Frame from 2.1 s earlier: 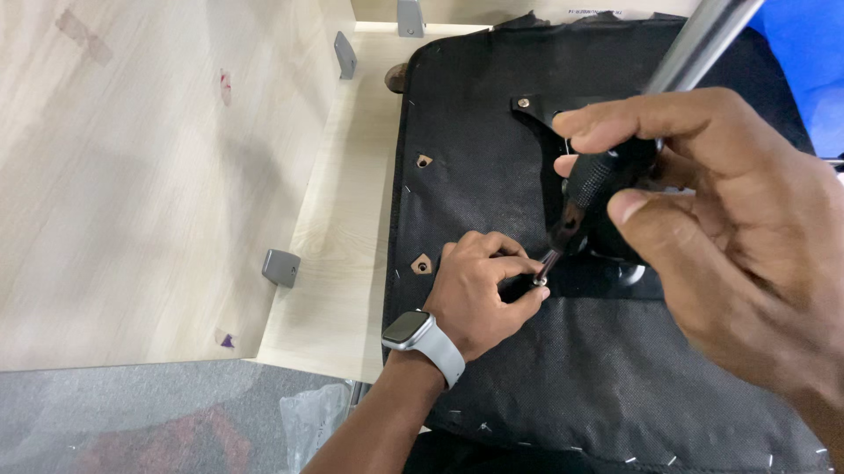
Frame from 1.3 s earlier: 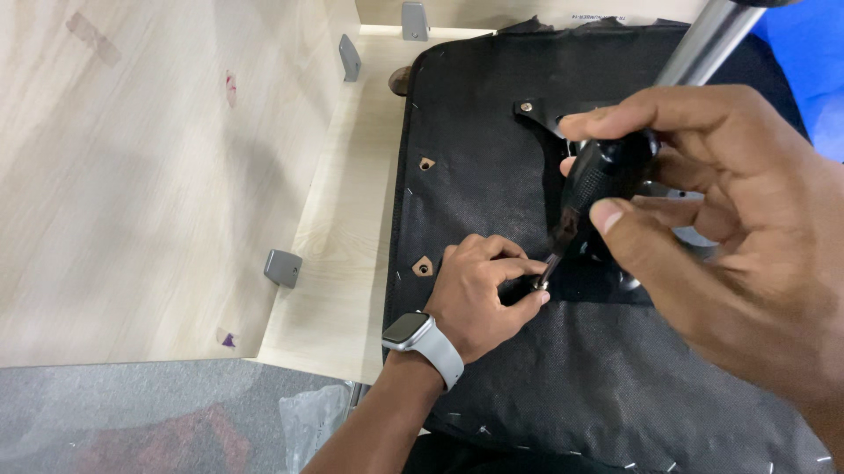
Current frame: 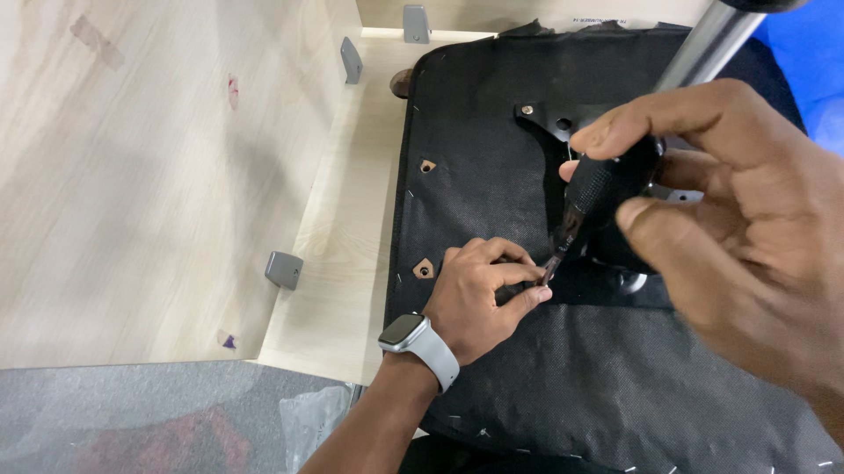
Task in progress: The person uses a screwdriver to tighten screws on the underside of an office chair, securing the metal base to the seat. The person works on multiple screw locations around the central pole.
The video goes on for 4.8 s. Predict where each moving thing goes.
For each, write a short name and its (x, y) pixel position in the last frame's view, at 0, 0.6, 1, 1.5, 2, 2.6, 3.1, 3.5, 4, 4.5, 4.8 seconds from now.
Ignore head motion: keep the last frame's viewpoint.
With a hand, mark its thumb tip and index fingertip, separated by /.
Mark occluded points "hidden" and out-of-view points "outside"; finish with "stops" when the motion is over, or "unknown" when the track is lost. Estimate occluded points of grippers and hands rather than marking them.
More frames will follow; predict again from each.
black-handled screwdriver: (589, 200) (589, 203) (600, 205) (583, 207) (601, 201) (592, 199) (581, 202) (583, 212) (583, 205) (585, 217) (589, 213)
right hand: (648, 193)/(614, 140) (598, 209)/(613, 126) (597, 226)/(611, 144) (588, 214)/(611, 129) (575, 207)/(614, 135) (599, 204)/(611, 132) (576, 203)/(576, 137) (566, 218)/(578, 178) (589, 210)/(601, 131) (605, 241)/(590, 164) (551, 238)/(564, 183)

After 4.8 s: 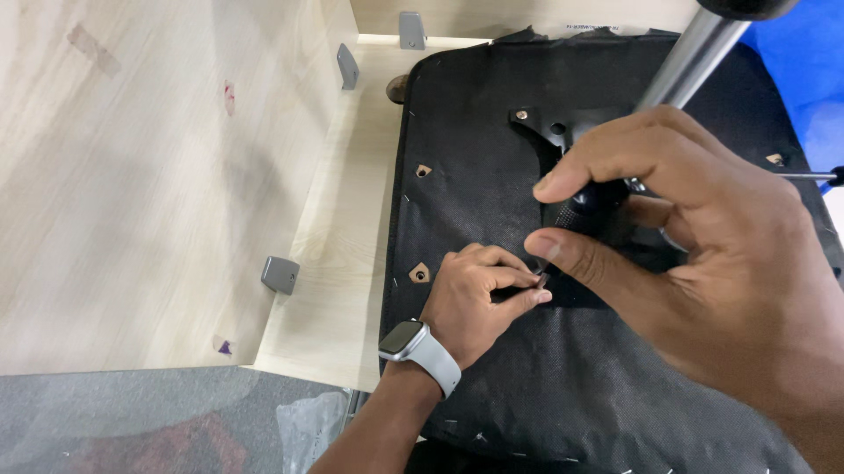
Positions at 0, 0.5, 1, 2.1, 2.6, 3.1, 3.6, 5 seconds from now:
black-handled screwdriver: (580, 215) (565, 201) (563, 205) (575, 205) (600, 209) (584, 205) (595, 203) (572, 204)
right hand: (544, 240)/(555, 185) (574, 216)/(568, 139) (551, 224)/(562, 170) (577, 217)/(606, 85) (575, 229)/(594, 171) (567, 218)/(548, 160) (571, 210)/(583, 164) (573, 215)/(565, 138)

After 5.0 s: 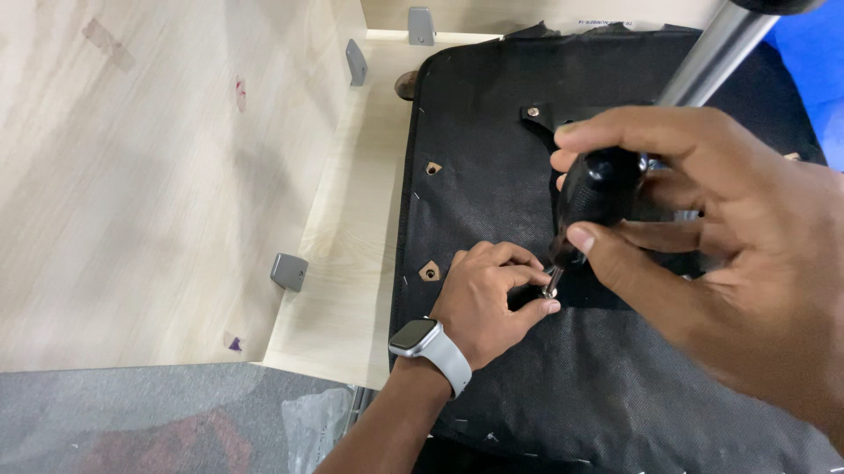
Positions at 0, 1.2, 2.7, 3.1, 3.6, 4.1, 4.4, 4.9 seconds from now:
black-handled screwdriver: (587, 204) (607, 216) (606, 213) (610, 204) (598, 203) (587, 221) (596, 212) (601, 235)
right hand: (588, 215)/(582, 138) (584, 229)/(600, 171) (646, 229)/(631, 167) (608, 212)/(625, 160) (632, 213)/(608, 133) (564, 249)/(572, 169) (607, 230)/(598, 149) (561, 260)/(566, 169)

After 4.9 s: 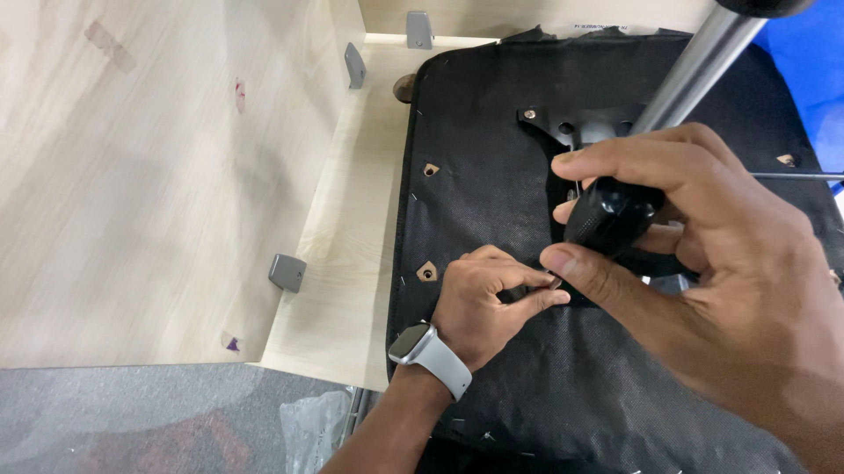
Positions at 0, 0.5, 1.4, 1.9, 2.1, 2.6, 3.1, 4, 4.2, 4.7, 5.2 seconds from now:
black-handled screwdriver: (600, 230) (581, 238) (692, 182) (664, 257) (636, 284) (651, 302) (763, 306) outside outside outside outside
silver screw: (551, 286) (543, 304) (529, 280) (543, 245) (554, 210) (576, 218) (681, 204) outside outside (833, 295) hidden
left hand: (563, 302)/(550, 286) (558, 321)/(552, 301) (542, 288)/(556, 262) (538, 238)/(532, 223) (552, 221)/(546, 207) (562, 220)/(561, 208) (665, 213)/(660, 196) outside outside outside/(836, 259) outside/(821, 275)
right hand: (561, 256)/(564, 166) (566, 260)/(579, 178) (736, 169)/(776, 60) (590, 205)/(606, 191) (556, 225)/(560, 231) (578, 233)/(579, 226) (702, 221)/(671, 206) outside outside outside outside

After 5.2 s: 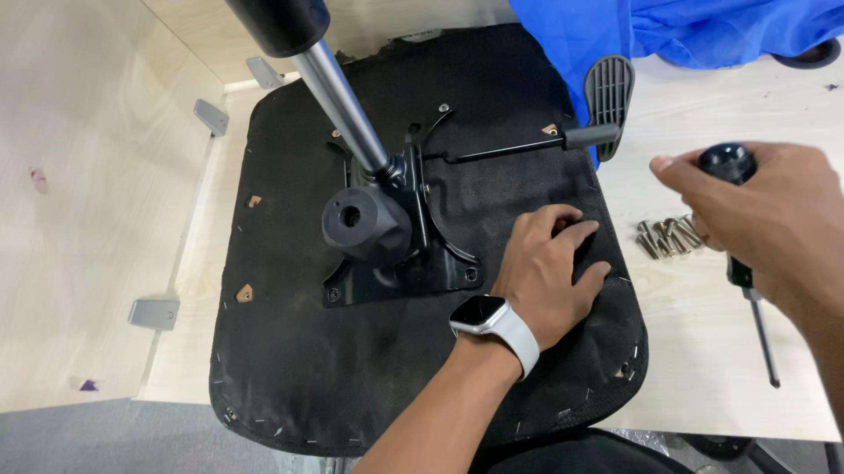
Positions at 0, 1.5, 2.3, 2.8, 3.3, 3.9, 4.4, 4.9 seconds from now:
black-handled screwdriver: (738, 244) (498, 219) (310, 171) (231, 112) (237, 88) (265, 79) (273, 80) (278, 76)
left hand: (603, 272)/(585, 227) (406, 310)/(393, 291) (332, 259)/(326, 240) (335, 231)/(330, 208) (349, 182)/(338, 155) (347, 153)/(337, 120) stops
right hand: (665, 174)/(687, 193) (423, 139)/(437, 152) (272, 136)/(308, 103) (205, 84)/(211, 32) (226, 57)/(230, 42) (257, 37)/(260, 44) (268, 41)/(276, 42) (269, 37)/(282, 35)

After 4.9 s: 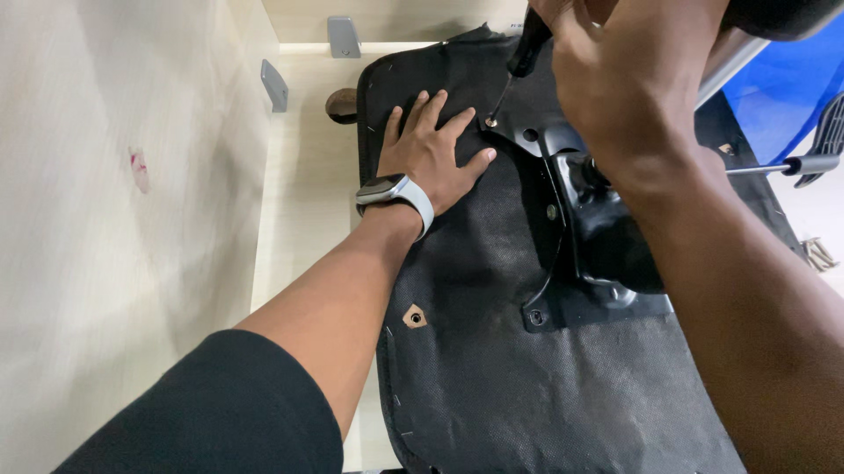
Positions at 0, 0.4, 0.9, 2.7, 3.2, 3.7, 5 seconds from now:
black-handled screwdriver: (526, 49) (524, 48) (517, 48) hidden hidden hidden (519, 10)
left hand: (491, 156)/(468, 109) (492, 158)/(467, 112) (493, 153)/(463, 121) (492, 149)/(471, 110) (491, 150)/(471, 112) (492, 153)/(472, 115) (496, 182)/(457, 128)
right hand: outside outside outside/(572, 23) unknown

